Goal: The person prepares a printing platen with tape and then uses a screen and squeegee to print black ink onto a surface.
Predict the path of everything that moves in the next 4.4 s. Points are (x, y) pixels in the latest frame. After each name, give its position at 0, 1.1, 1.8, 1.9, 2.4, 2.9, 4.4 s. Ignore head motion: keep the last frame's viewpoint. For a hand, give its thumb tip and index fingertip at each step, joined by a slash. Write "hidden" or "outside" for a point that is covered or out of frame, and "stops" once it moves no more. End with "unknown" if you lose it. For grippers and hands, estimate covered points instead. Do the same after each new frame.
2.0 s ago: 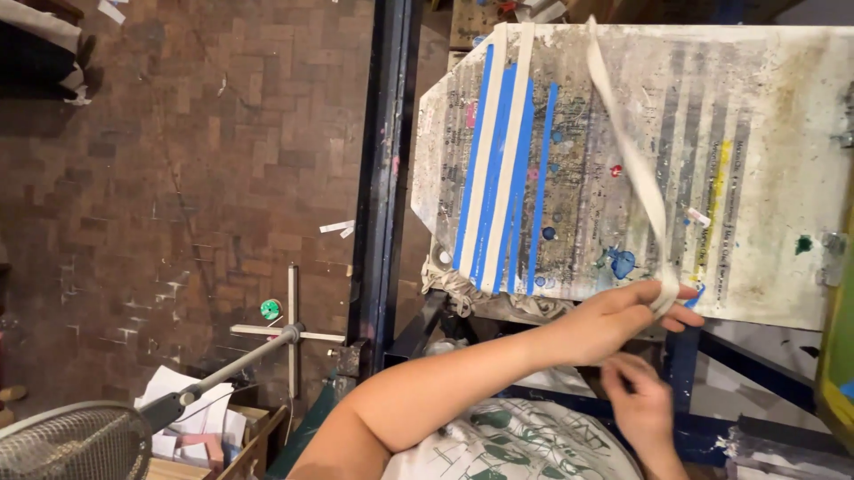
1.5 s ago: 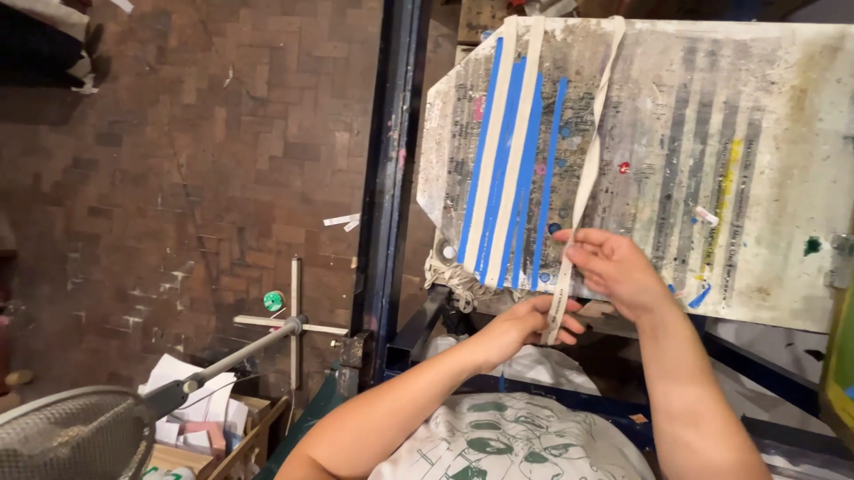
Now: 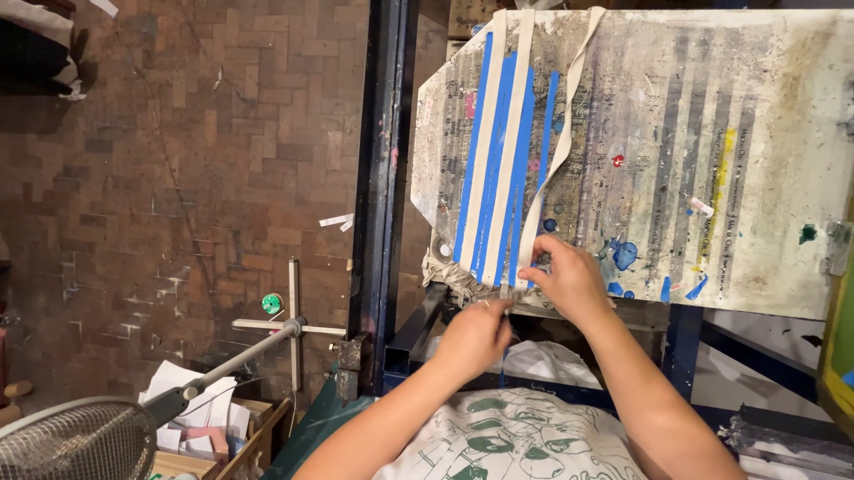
cream fabric ribbon: (560, 153) (573, 114) (571, 147) (560, 136) (537, 147) (534, 151) (531, 180)
left hand: (514, 329)/(511, 300) outside (539, 278)/(539, 268) (550, 256)/(549, 257) (572, 8)/outside (557, 30)/outside (538, 154)/(540, 69)
right hand: (524, 281)/(531, 261) (519, 283)/(527, 230) (533, 277)/(544, 232) (527, 273)/(542, 227) (525, 278)/(558, 194) (529, 277)/(542, 205) (529, 273)/(521, 231)

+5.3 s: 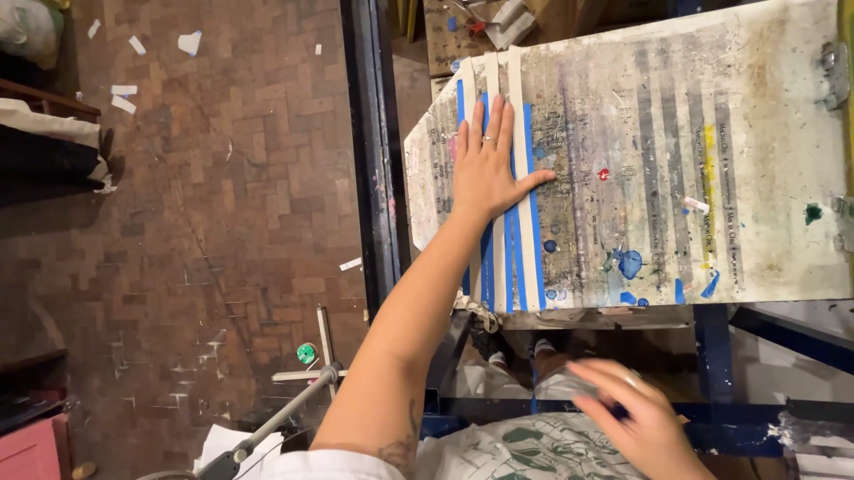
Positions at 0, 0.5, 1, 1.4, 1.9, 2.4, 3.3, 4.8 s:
green mesh printing screen: (847, 133) (847, 133) outside (592, 221) (583, 220) stops
metal-handled squeegee: (818, 440) (818, 440) (818, 440) (818, 440) (818, 440) outside (492, 109) (498, 305)
left hand: (555, 175)/(511, 105) (467, 186)/(432, 145) (318, 389)/(310, 349) (322, 429)/(305, 391) (360, 414)/(363, 382) (415, 371)/(422, 344) (367, 256)/(359, 235) (478, 309)/(481, 302)

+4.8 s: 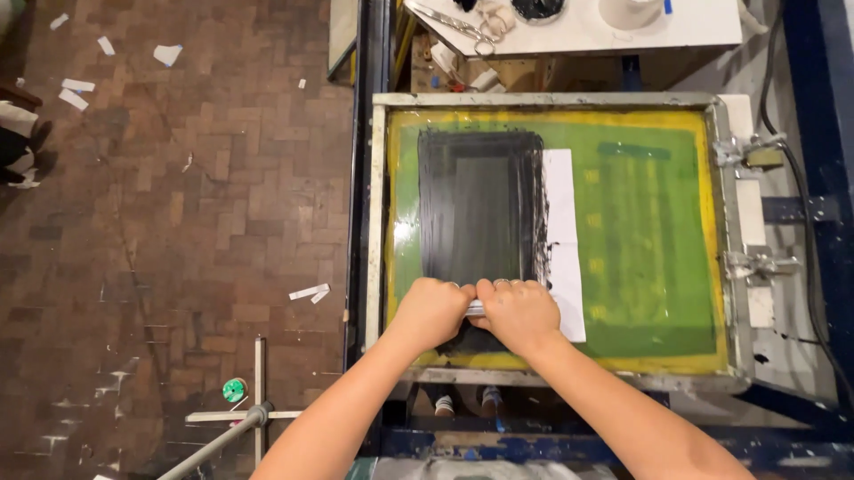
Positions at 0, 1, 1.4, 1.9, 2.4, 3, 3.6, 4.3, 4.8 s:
green mesh printing screen: (554, 240) (554, 240) (554, 240) (554, 240) (554, 240) (545, 223) (544, 222) (546, 222) (531, 226)
metal-handled squeegee: (474, 309) (482, 132) (482, 189) (479, 312) (481, 236) (470, 149) (473, 155) (474, 317) (628, 291)
left hand: (456, 311)/(459, 304) (465, 134)/(462, 131) (466, 198)/(463, 191) (460, 319)/(460, 310) (427, 361)/(422, 366) (403, 398)/(399, 382) (409, 400)/(398, 387) (410, 402)/(407, 365) (407, 396)/(402, 366)
right hand: (478, 325)/(493, 301) (482, 150)/(496, 123) (483, 208)/(502, 187) (483, 325)/(500, 306) (483, 260)/(512, 237) (479, 172)/(501, 149) (473, 175)/(514, 160) (479, 337)/(512, 314) (647, 285)/(674, 277)

